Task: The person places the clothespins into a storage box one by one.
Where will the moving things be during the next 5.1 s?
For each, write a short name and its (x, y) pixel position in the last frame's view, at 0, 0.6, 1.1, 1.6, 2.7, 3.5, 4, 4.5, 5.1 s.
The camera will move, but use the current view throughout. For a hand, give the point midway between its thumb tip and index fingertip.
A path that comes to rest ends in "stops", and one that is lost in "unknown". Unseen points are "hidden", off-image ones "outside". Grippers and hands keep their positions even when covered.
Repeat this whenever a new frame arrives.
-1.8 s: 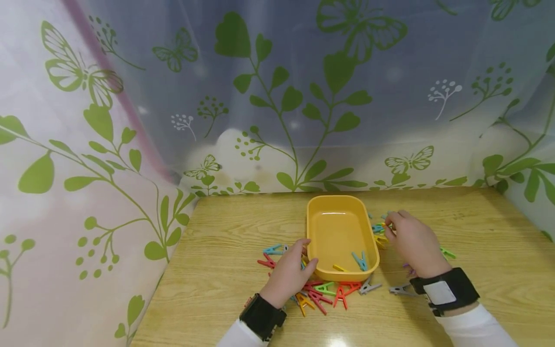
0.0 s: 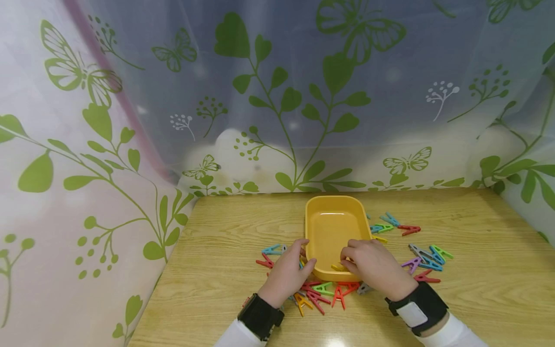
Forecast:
yellow clothespin: (379, 239) (379, 239) (379, 239) (379, 239) (377, 242) (378, 241) (376, 231) (368, 230) (354, 255)
right hand: (340, 259) (359, 235) (373, 232) (376, 241) (376, 245) (379, 243) (378, 232) (372, 230) (355, 250)

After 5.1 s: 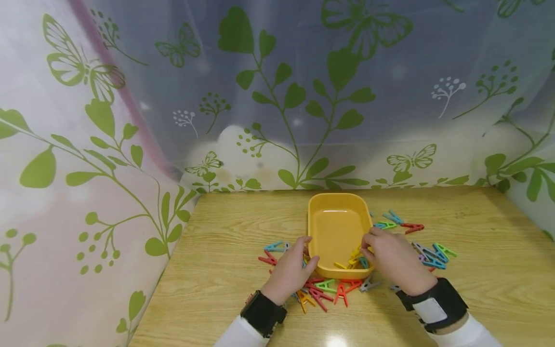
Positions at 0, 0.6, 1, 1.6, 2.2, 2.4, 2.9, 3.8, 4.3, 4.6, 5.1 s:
gray clothespin: (369, 285) (369, 285) (369, 285) (369, 285) (369, 285) (371, 284) (370, 284) (386, 272) (386, 233) (363, 251) (356, 254)
right hand: (358, 248) (359, 253) (365, 240) (376, 255) (375, 276) (375, 278) (375, 279) (388, 265) (389, 236) (369, 248) (359, 256)

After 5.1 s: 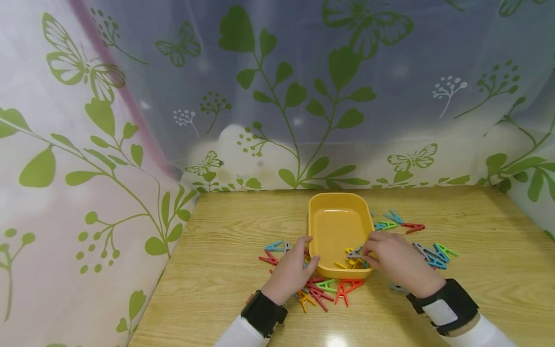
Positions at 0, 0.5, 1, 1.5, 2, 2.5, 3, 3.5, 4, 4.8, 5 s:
gray clothespin: (356, 254) (348, 253) (341, 252) stops
light blue clothespin: (372, 215) (372, 215) (372, 215) (372, 215) (372, 212) (372, 204) (362, 191) (337, 249) (340, 256) stops
right hand: (359, 255) (357, 255) (373, 213) (371, 212) (367, 211) (376, 208) (368, 198) (346, 240) (348, 250) (355, 221) (368, 206)

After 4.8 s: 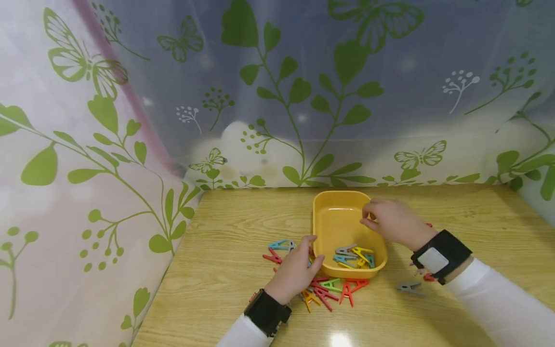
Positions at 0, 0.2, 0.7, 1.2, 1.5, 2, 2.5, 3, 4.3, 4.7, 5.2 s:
blue clothespin: hidden hidden hidden (393, 211) (394, 208) (385, 195) (359, 220) (355, 246) (356, 256) stops
right hand: (360, 220) (374, 205) (385, 210) (389, 212) (388, 207) (375, 195) (353, 219) (350, 243) (355, 235) (375, 208) (390, 220)

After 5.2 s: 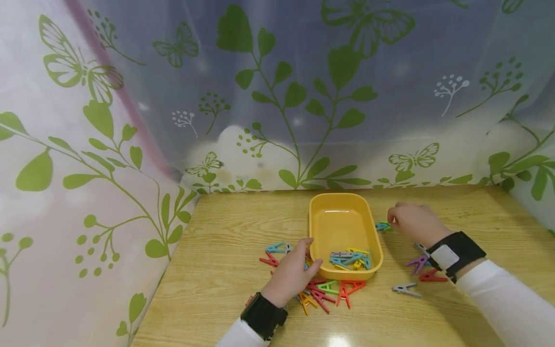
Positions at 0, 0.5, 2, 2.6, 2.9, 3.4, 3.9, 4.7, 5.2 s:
blue clothespin: (382, 227) (381, 227) (382, 206) (350, 243) (349, 254) (350, 252) (357, 257) stops
right hand: (385, 221) (374, 227) (376, 209) (353, 248) (352, 255) (351, 257) (357, 228) (380, 225) (384, 228)

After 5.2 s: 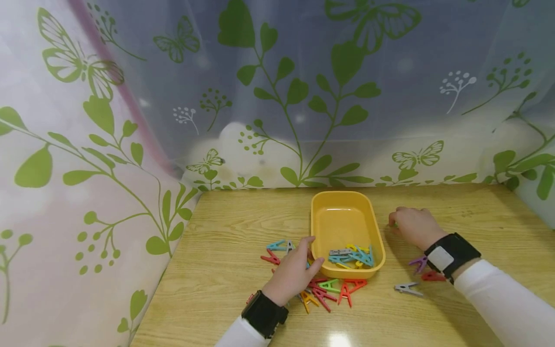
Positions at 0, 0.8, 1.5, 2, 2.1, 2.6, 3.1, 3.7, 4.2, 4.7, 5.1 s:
green clothespin: (394, 225) (394, 226) (396, 203) (373, 210) (369, 216) (357, 241) (354, 249) stops
right hand: (386, 227) (390, 229) (387, 204) (367, 213) (362, 218) (352, 238) (347, 246) (347, 249) (379, 217) (403, 225) (408, 230)

